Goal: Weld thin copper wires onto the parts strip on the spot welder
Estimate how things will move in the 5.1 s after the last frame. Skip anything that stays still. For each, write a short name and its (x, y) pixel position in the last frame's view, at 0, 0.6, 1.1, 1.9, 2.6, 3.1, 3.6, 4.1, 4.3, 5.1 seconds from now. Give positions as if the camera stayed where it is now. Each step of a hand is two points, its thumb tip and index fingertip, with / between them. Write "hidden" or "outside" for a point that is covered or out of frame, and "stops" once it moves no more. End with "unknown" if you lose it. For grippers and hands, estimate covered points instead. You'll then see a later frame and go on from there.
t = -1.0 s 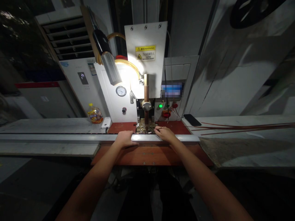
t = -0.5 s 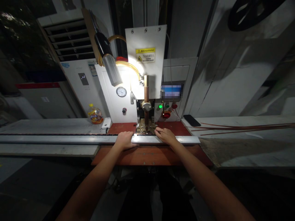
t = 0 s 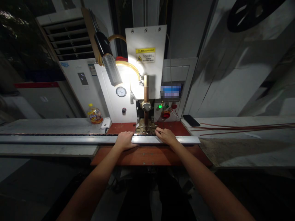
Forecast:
thin copper wire: (164, 108) (164, 108) (165, 108) (166, 108) (166, 108) (167, 107) (167, 107) (167, 107) (167, 106) (172, 107)
left hand: (139, 145)/(133, 136) (140, 145)/(134, 137) (141, 145)/(135, 137) (144, 145)/(138, 137) (144, 145)/(138, 136) (144, 145)/(139, 135) (145, 145)/(139, 135) (145, 145)/(138, 132) stops
right hand: (156, 132)/(158, 132) (158, 132)/(159, 132) (159, 132)/(160, 132) (162, 132)/(163, 133) unknown

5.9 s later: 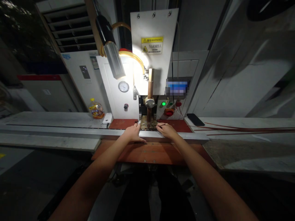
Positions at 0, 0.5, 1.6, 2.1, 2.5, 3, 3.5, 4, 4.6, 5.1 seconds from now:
thin copper wire: (174, 104) (173, 103) (172, 103) (172, 103) (172, 102) (171, 102) (171, 102) (170, 103) stops
left hand: (146, 143)/(140, 128) (134, 143)/(131, 130) (134, 141)/(130, 131) (134, 141)/(130, 131) (134, 141)/(130, 131) (135, 141)/(130, 131) (135, 141)/(129, 132) (134, 142)/(128, 133) (135, 141)/(130, 134) (136, 141)/(130, 134)

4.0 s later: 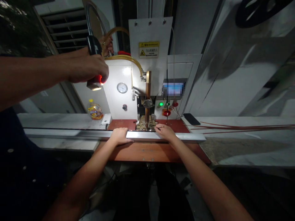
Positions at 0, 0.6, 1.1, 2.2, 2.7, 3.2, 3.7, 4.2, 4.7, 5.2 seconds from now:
left hand: (133, 141)/(127, 133) (134, 141)/(129, 134) (135, 141)/(129, 134) (137, 141)/(131, 134) (138, 141)/(132, 134) (139, 141)/(132, 133) stops
right hand: (155, 128)/(155, 130) (158, 129)/(158, 131) (159, 129)/(159, 131) (160, 128)/(161, 131) (161, 128)/(161, 130) stops

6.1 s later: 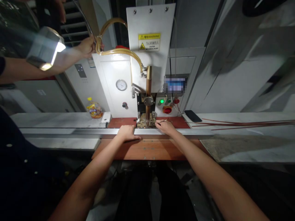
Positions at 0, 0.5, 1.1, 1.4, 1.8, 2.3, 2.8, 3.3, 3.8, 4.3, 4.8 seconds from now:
thin copper wire: (173, 101) (171, 100) (169, 100) (169, 100) (169, 100) (170, 100) (170, 100) (169, 100) stops
left hand: (141, 139)/(133, 131) (142, 140)/(134, 131) (133, 140)/(129, 128) (133, 139)/(129, 129) (134, 138)/(126, 131) stops

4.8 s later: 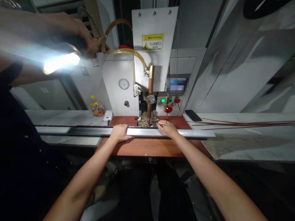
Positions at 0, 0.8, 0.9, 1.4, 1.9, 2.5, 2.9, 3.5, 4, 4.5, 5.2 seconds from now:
long aluminium bar with parts strip: (111, 131) (112, 131) (112, 132) (113, 132) (114, 131) (115, 131) (116, 131) stops
thin copper wire: (168, 100) (169, 100) (169, 100) (170, 100) (170, 99) (170, 99) (171, 99) (172, 99) (171, 99) (176, 99) (174, 98)
left hand: (134, 138)/(127, 130) (135, 137)/(129, 129) (135, 138)/(129, 129) (137, 137)/(131, 130) (138, 137)/(132, 130) (139, 138)/(132, 130) (140, 138)/(133, 130) stops
right hand: (158, 124)/(157, 127) (160, 124)/(159, 127) (160, 124)/(159, 127) (161, 124)/(161, 127) (163, 124)/(162, 126) (163, 124)/(163, 127) (165, 123)/(164, 126) (164, 122)/(164, 126) (163, 122)/(163, 125) (162, 120)/(161, 123) (158, 121)/(158, 125)

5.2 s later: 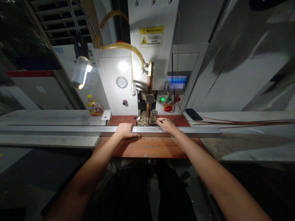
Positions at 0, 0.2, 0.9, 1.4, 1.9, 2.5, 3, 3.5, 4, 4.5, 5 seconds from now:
thin copper wire: (174, 97) (176, 97) (174, 97) (173, 97) (173, 98) (173, 97) (172, 98) (171, 98) (167, 98) stops
left hand: (140, 136)/(132, 130) (140, 136)/(132, 130) (140, 136)/(132, 130) (129, 137)/(126, 125) (129, 137)/(124, 128) (129, 137)/(125, 127) (129, 137)/(126, 127) (129, 137)/(126, 127) (128, 138)/(125, 127) (129, 138)/(126, 128) (132, 138)/(128, 128)

